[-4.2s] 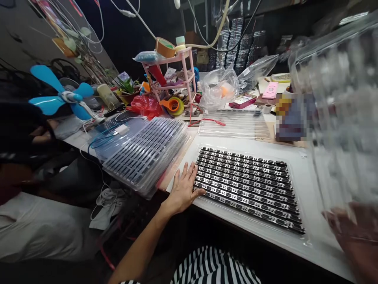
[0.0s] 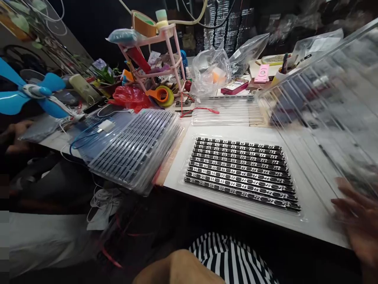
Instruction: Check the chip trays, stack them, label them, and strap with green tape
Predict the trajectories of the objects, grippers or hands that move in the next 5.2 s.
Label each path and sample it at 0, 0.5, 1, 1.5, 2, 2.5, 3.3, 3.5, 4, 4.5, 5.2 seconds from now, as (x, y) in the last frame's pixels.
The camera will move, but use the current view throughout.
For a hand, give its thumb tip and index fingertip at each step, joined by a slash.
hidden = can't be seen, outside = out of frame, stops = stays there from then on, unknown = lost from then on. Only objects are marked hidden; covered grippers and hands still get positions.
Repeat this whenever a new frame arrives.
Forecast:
clear ribbed plastic tray: hidden (244, 169) (241, 169) (235, 166) (236, 168) (239, 197) (239, 141) (239, 164) (244, 175) (240, 172) (240, 172)
clear plastic tray with green sticker: (239, 171) (239, 171) (239, 171) (239, 171) (236, 171) (238, 200) (244, 136) (242, 158) (245, 171) (240, 168) hidden
set of black chip strips: (239, 170) (239, 170) (239, 170) (239, 170) (236, 169) (239, 198) (241, 139) (241, 160) (244, 172) (240, 170) (240, 170)

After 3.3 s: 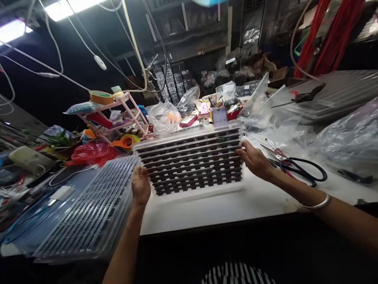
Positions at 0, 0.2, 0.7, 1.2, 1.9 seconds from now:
clear ribbed plastic tray: (192, 164) (202, 181) (211, 189) (207, 188) (207, 188)
clear plastic tray with green sticker: (192, 159) (201, 176) (210, 186) (205, 185) hidden
set of black chip strips: (192, 163) (201, 178) (210, 187) (206, 187) (206, 187)
left hand: (145, 170)/(149, 170) (157, 171)/(159, 180) (167, 191)/(164, 187) (165, 194)/(165, 186) unknown
right hand: (238, 151)/(239, 155) (234, 158)/(241, 167) (243, 182)/(246, 174) (238, 186)/(234, 175) (250, 178)/(246, 170)

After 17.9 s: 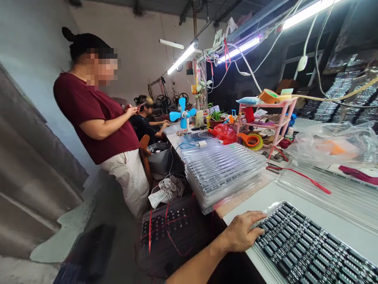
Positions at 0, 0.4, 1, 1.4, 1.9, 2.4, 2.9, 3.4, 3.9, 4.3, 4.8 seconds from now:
left hand: (269, 234)/(272, 216) (266, 226)/(269, 212) (268, 221)/(266, 210) outside outside outside outside outside outside outside outside

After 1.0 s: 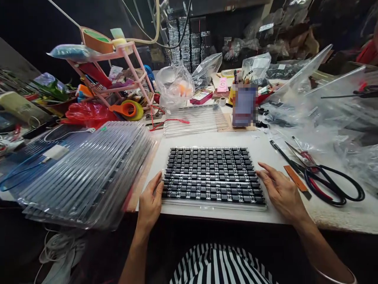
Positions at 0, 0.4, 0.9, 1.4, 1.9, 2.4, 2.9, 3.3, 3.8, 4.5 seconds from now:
orange-brown handled blade: (297, 180) (297, 180) (297, 180) (297, 180) (297, 180) (297, 180) (297, 178) (296, 181) (311, 173) (245, 162)
left hand: (163, 182)/(162, 172) (195, 213)/(197, 195) (199, 211)/(201, 199) (207, 215)/(210, 203) (222, 213)/(224, 203) (218, 212)/(221, 199) (214, 212)/(216, 202) (211, 214)/(213, 205) (195, 210)/(199, 201) (221, 200)/(216, 183)
right hand: (262, 175)/(258, 164) (268, 176)/(262, 167) (268, 177)/(263, 169) (276, 186)/(268, 176) (263, 206)/(254, 190) (267, 200)/(259, 187) (291, 179)/(293, 178) (293, 180)/(297, 177) (305, 177)/(311, 178) (239, 161)/(235, 159)

